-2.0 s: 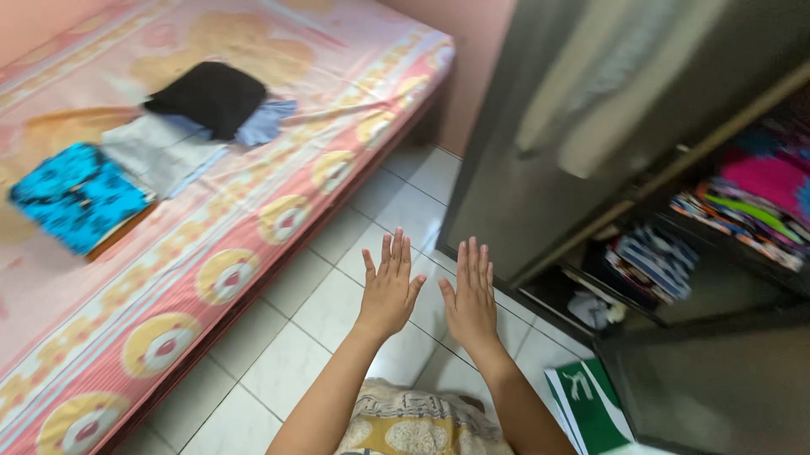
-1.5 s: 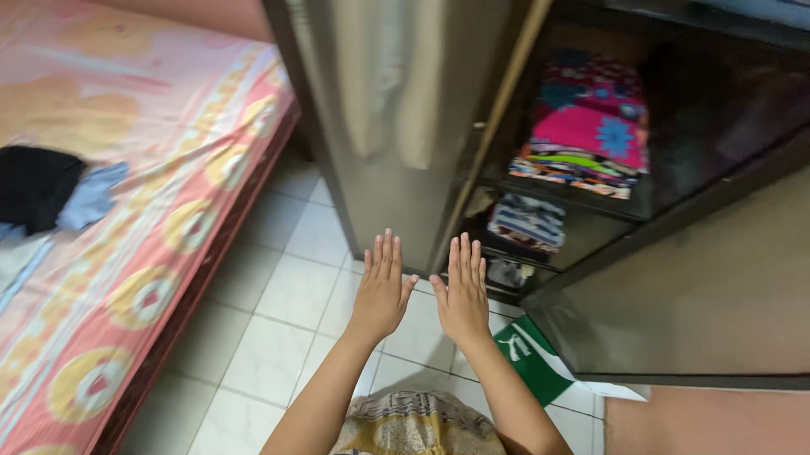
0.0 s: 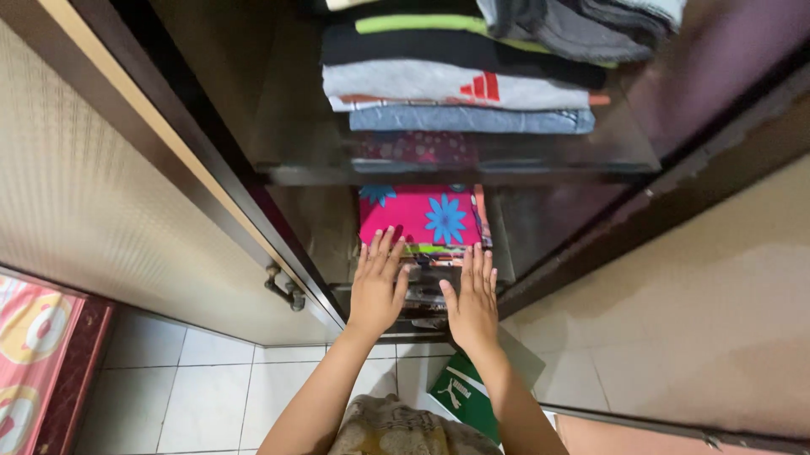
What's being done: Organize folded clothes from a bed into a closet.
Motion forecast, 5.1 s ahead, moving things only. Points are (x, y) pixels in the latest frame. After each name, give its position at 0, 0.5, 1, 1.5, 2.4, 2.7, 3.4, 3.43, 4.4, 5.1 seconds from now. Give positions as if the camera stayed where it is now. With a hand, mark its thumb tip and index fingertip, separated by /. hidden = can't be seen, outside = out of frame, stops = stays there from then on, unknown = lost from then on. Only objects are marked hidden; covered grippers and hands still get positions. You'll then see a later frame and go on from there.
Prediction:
folded magenta cloth with blue flowers: (419, 197) (419, 197) (430, 208) (435, 207) (434, 195) (432, 201) (427, 209) (427, 209) (424, 233) (335, 299)
left hand: (405, 269)/(401, 239) (386, 220)/(381, 209) (387, 213)/(383, 216) (405, 232)/(378, 203) (415, 226)/(392, 198) (409, 234)/(377, 200) (404, 233)/(381, 189) (404, 233)/(385, 192) (401, 269)/(376, 219) (317, 353)/(278, 298)
right hand: (442, 281)/(471, 247) (465, 228)/(490, 200) (470, 216)/(482, 205) (485, 231)/(493, 217) (468, 226)/(478, 202) (464, 228)/(476, 204) (455, 220)/(461, 199) (456, 221)/(461, 199) (448, 253)/(450, 215) (378, 314)/(365, 278)

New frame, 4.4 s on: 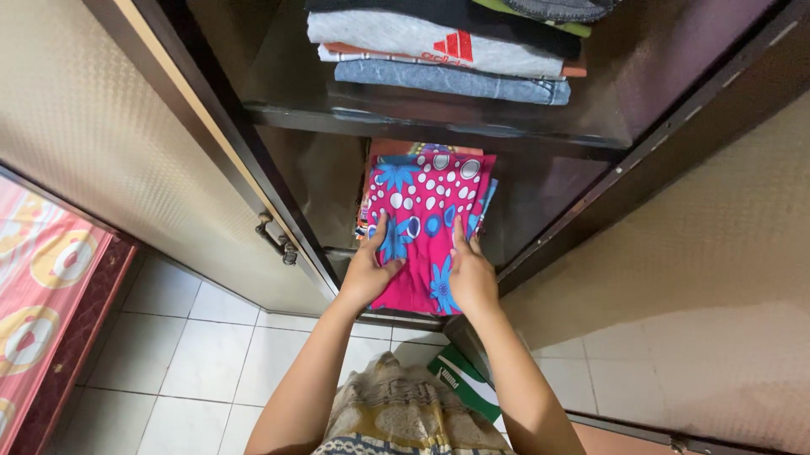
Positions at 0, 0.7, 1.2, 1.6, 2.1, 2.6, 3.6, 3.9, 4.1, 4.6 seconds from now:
folded magenta cloth with blue flowers: (429, 231) (330, 290) (161, 401) outside outside outside outside outside outside outside
left hand: (403, 264)/(382, 212) (309, 339)/(276, 280) outside/(83, 415) outside outside outside outside outside outside outside
right hand: (452, 254)/(458, 216) (374, 307)/(363, 269) (224, 387)/(199, 352) outside/(59, 450) outside outside outside outside outside outside

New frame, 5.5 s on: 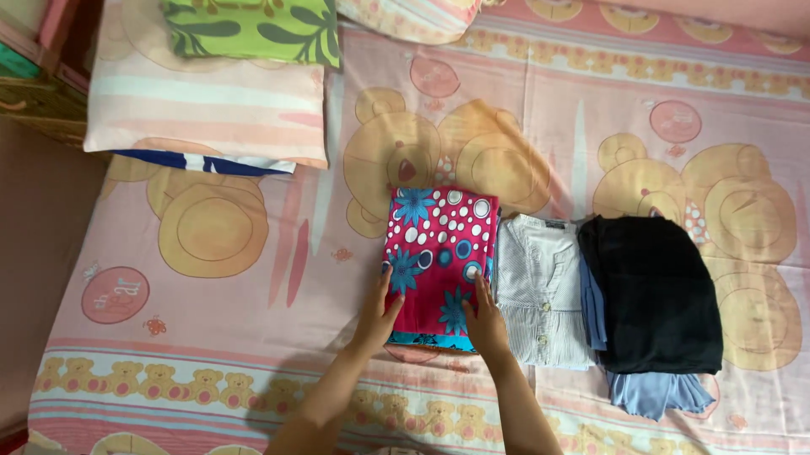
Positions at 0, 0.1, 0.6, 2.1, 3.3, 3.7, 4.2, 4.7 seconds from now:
folded magenta cloth with blue flowers: (439, 260) (440, 257) (440, 261) (421, 284) stops
left hand: (404, 298)/(389, 266) (404, 299)/(389, 267) (404, 306)/(394, 276) (421, 375)/(399, 337) outside outside outside outside
right hand: (466, 302)/(479, 270) (471, 303)/(474, 277) (479, 313)/(469, 289) (450, 369)/(476, 334) outside outside outside outside

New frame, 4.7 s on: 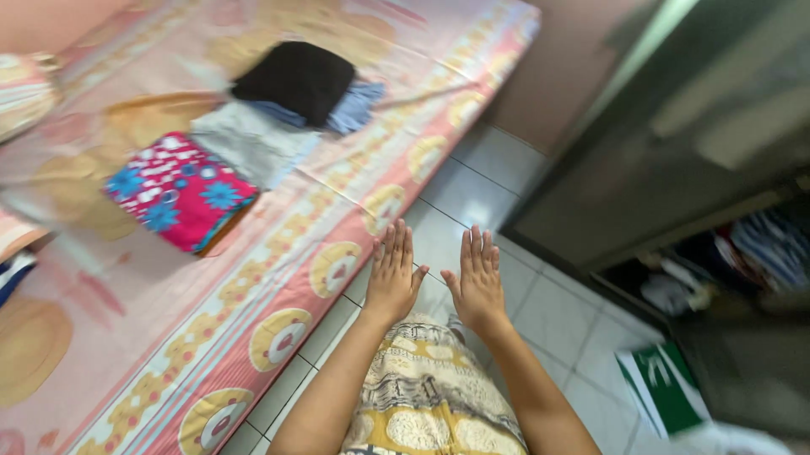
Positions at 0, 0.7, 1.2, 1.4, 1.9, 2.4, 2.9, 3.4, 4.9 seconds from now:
left hand: (427, 267)/(406, 229) (542, 305)/(533, 261) (657, 329)/(647, 283) (706, 334)/(702, 286) (759, 319)/(767, 273) outside outside outside outside
right hand: (443, 270)/(470, 231) (563, 315)/(603, 284) (673, 335)/(718, 308) (714, 341)/(765, 317) (790, 343)/outside outside outside outside outside

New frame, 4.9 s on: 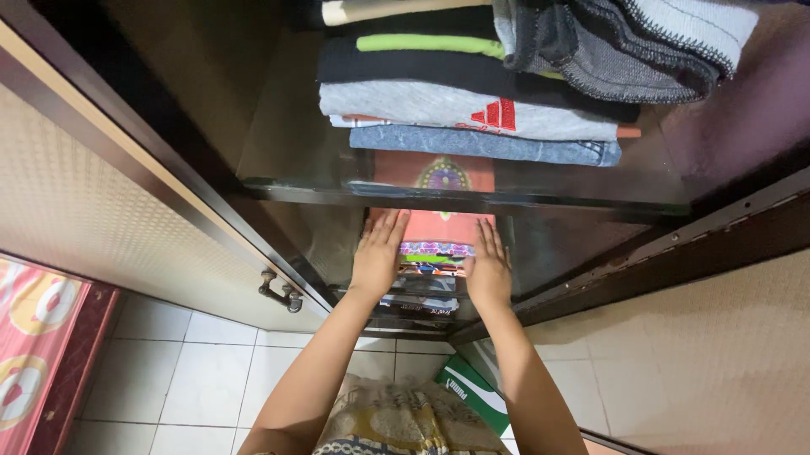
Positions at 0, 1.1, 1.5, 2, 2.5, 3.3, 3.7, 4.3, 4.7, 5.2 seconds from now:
folded coral cloth with purple medallion: (435, 183) (434, 197) (437, 201) (441, 214) (436, 220) (436, 230) (433, 237) (433, 254) (427, 264) (385, 297)
left hand: (392, 250)/(404, 211) (382, 247)/(366, 228) (390, 236)/(374, 219) (396, 256)/(374, 232) (423, 261)/(383, 217) (416, 252)/(382, 212) (422, 271)/(392, 217) (416, 297)/(393, 241) (407, 312)/(386, 255) (365, 351)/(346, 295)
right hand: (471, 258)/(478, 220) (486, 254)/(501, 243) (477, 242)/(496, 238) (476, 259)/(491, 248) (445, 252)/(486, 227) (447, 252)/(483, 228) (430, 265)/(479, 231) (430, 286)/(474, 250) (437, 301)/(459, 267) (404, 335)/(405, 302)

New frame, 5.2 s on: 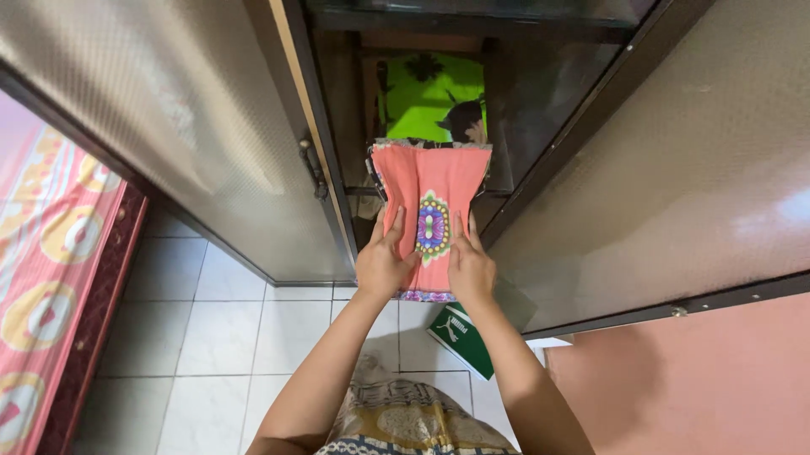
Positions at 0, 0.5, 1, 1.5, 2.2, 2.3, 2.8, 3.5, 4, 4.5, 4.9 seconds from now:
folded coral cloth with purple medallion: (430, 220) (327, 298) (176, 422) outside outside outside outside outside outside outside outside
left hand: (420, 259)/(402, 207) (320, 341)/(286, 297) outside outside outside outside outside outside outside outside outside
right hand: (454, 245)/(455, 213) (364, 309)/(358, 283) (229, 407)/(212, 385) outside outside outside outside outside outside outside outside

